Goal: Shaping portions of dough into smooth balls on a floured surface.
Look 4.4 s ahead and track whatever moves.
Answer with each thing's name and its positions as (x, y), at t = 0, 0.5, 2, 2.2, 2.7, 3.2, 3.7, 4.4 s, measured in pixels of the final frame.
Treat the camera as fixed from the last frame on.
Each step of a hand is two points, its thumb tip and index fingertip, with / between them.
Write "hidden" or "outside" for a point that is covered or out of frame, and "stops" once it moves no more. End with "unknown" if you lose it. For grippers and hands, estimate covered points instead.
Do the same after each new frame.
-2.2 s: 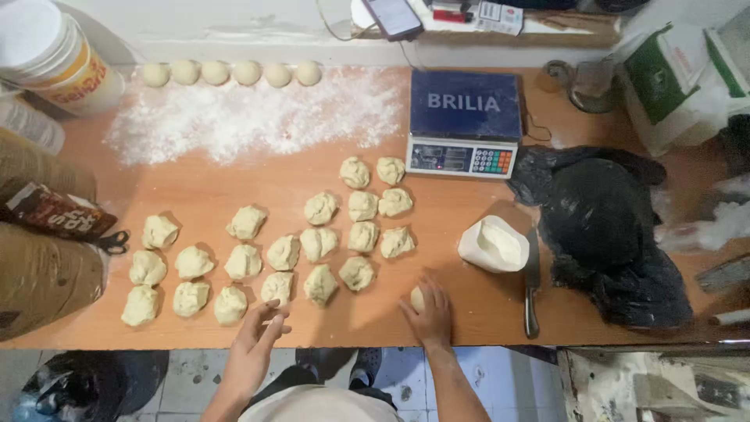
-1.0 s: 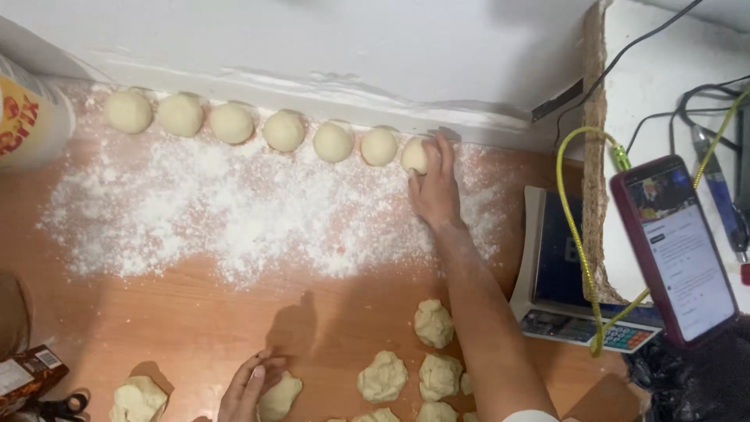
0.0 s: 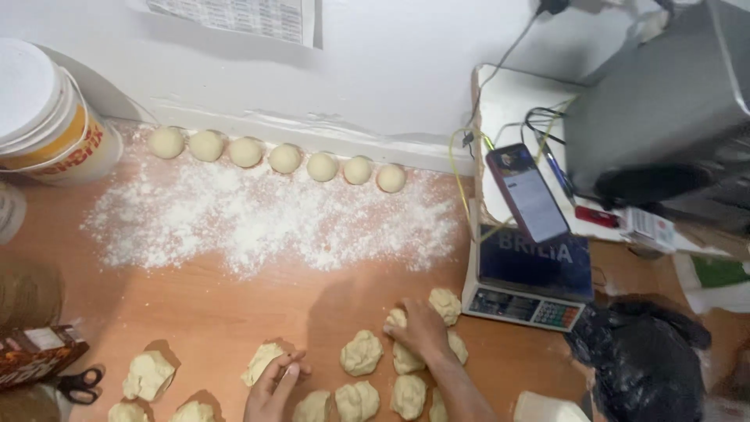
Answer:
pale dough portion: (401, 320) (366, 391) outside outside outside outside outside outside
left hand: (294, 363)/(301, 352) (333, 339)/(351, 346) outside outside outside outside outside outside/(395, 419)
right hand: (383, 332)/(399, 306) (385, 403)/(382, 362) outside outside/(422, 417) outside outside outside outside

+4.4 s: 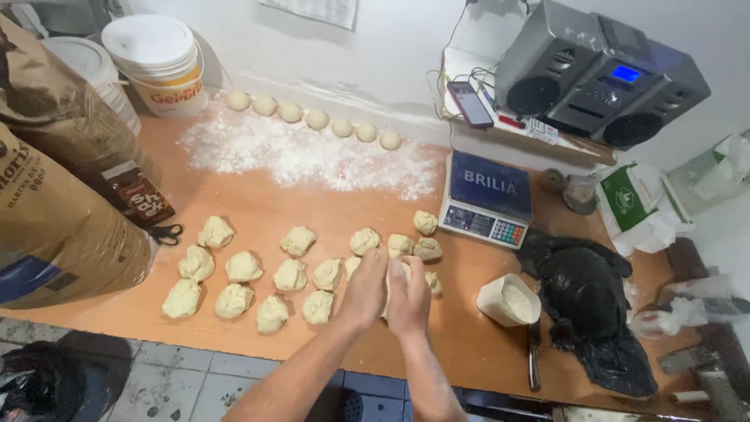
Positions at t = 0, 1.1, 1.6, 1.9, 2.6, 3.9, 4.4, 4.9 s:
pale dough portion: (388, 290) (390, 257) (449, 262) (453, 260) (430, 288) (423, 301) (427, 283) (399, 294)
left hand: (377, 249)/(383, 258) (363, 192)/(412, 180) (409, 220)/(446, 211) (410, 221)/(446, 208) (401, 220)/(446, 208) (381, 220)/(435, 205) (392, 224)/(445, 215) (348, 224)/(406, 207)
right hand: (401, 258)/(398, 259) (376, 283)/(409, 236) (416, 271)/(440, 233) (420, 272)/(444, 235) (406, 306)/(441, 258) (398, 334)/(427, 279) (394, 310)/(427, 250) (364, 315)/(400, 253)

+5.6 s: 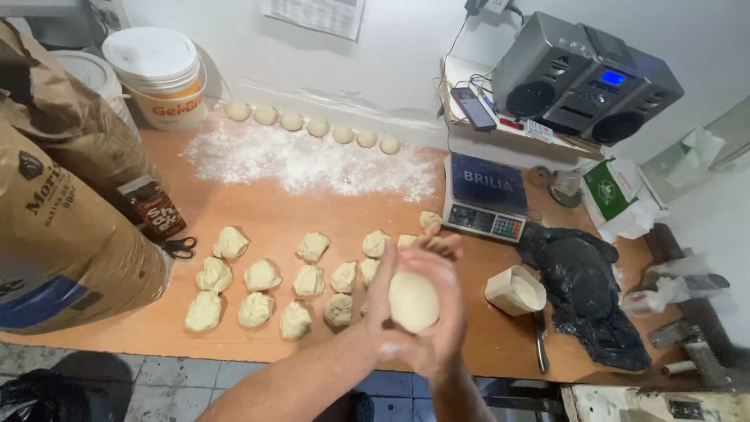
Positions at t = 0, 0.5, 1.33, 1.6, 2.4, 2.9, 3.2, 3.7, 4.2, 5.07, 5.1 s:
pale dough portion: (414, 301) (461, 292) (531, 303) (546, 310) (487, 302) (436, 313) (424, 309) (466, 315) (448, 285) (417, 152) (416, 151)
left hand: (377, 231)/(437, 222) (375, 231)/(431, 213) (417, 239)/(456, 233) (420, 241)/(465, 228) (395, 261)/(438, 252) (387, 241)/(435, 226) (383, 242)/(434, 234) (341, 282)/(348, 277) (369, 294)/(365, 289) (356, 256)/(357, 248) (356, 257)/(357, 249)
right hand: (366, 329)/(408, 263) (393, 326)/(426, 259) (446, 364)/(464, 288) (441, 372)/(463, 294) (411, 346)/(435, 277) (383, 358)/(427, 288) (379, 327)/(417, 288) (433, 329)/(461, 314) (430, 300)/(434, 297) (415, 192)/(427, 171) (415, 193)/(427, 170)

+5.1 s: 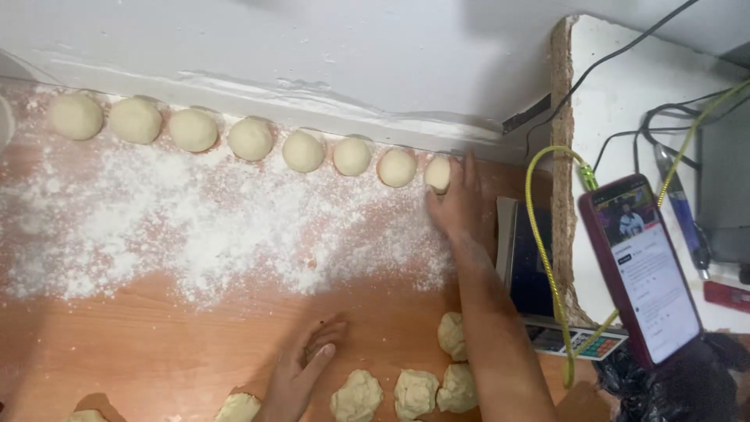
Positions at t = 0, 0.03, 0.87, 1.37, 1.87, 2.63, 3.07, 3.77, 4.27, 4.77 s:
pale dough portion: (439, 173) (438, 172) (425, 162) stops
pale dough portion: (415, 394) (415, 394) (415, 394) (415, 394) (406, 383) outside outside outside outside outside
left hand: (327, 345)/(331, 316) (329, 346)/(332, 316) (321, 370)/(324, 348) (309, 367)/(314, 350) unknown
right hand: (428, 190)/(452, 156) (429, 191)/(452, 155) (407, 179)/(401, 154) (392, 297)/(397, 285) (386, 359)/(399, 329) outside outside outside outside outside

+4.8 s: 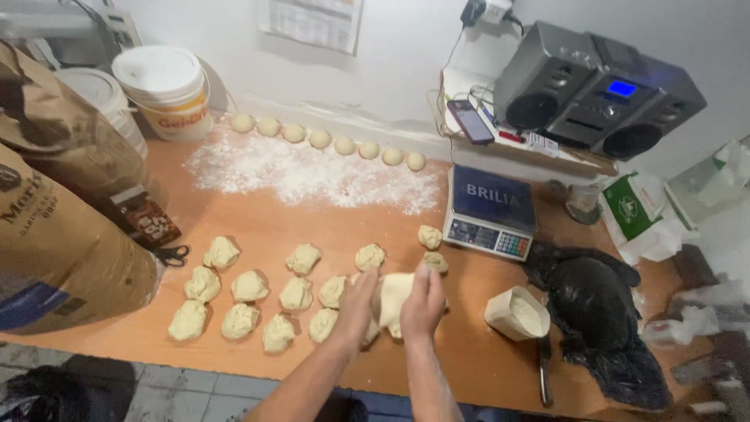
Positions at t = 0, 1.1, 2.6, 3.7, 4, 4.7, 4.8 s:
pale dough portion: (396, 300) (366, 312) (411, 305) (446, 308) (429, 317) (376, 321) (345, 343)
left hand: (371, 275)/(380, 296) (350, 278)/(363, 288) (382, 267)/(424, 269) (387, 242)/(433, 227) (375, 253)/(424, 235) (322, 269)/(383, 247) (328, 271)/(387, 252)
right hand: (414, 279)/(401, 287) (403, 283)/(393, 291) (382, 300)/(415, 273) (412, 331)/(432, 279) (393, 347)/(417, 293) (335, 351)/(374, 290) (321, 361)/(368, 294)

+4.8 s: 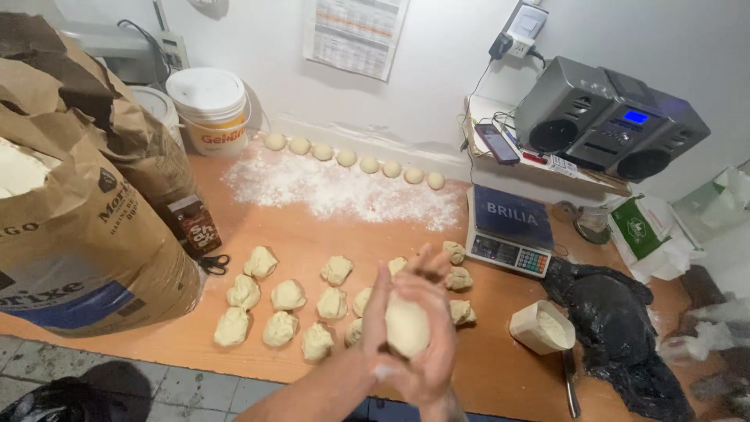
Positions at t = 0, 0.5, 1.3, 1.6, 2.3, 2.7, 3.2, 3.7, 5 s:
pale dough portion: (405, 325) (420, 309) (449, 311) (455, 304) (460, 317) (456, 313) (400, 337) (404, 339) (486, 354)
left hand: (376, 263)/(425, 248) (364, 256)/(419, 237) (421, 248)/(465, 240) (429, 249)/(462, 246) (426, 248)/(464, 233) (402, 258)/(446, 243) (364, 264)/(418, 248) (370, 276)/(424, 260) (393, 311)/(394, 305)
right hand: (381, 342)/(417, 283) (379, 337)/(412, 283) (435, 327)/(462, 280) (449, 322)/(467, 275) (437, 345)/(458, 294) (420, 334)/(442, 288) (377, 359)/(406, 304) (371, 362)/(412, 304) (470, 360)/(498, 349)

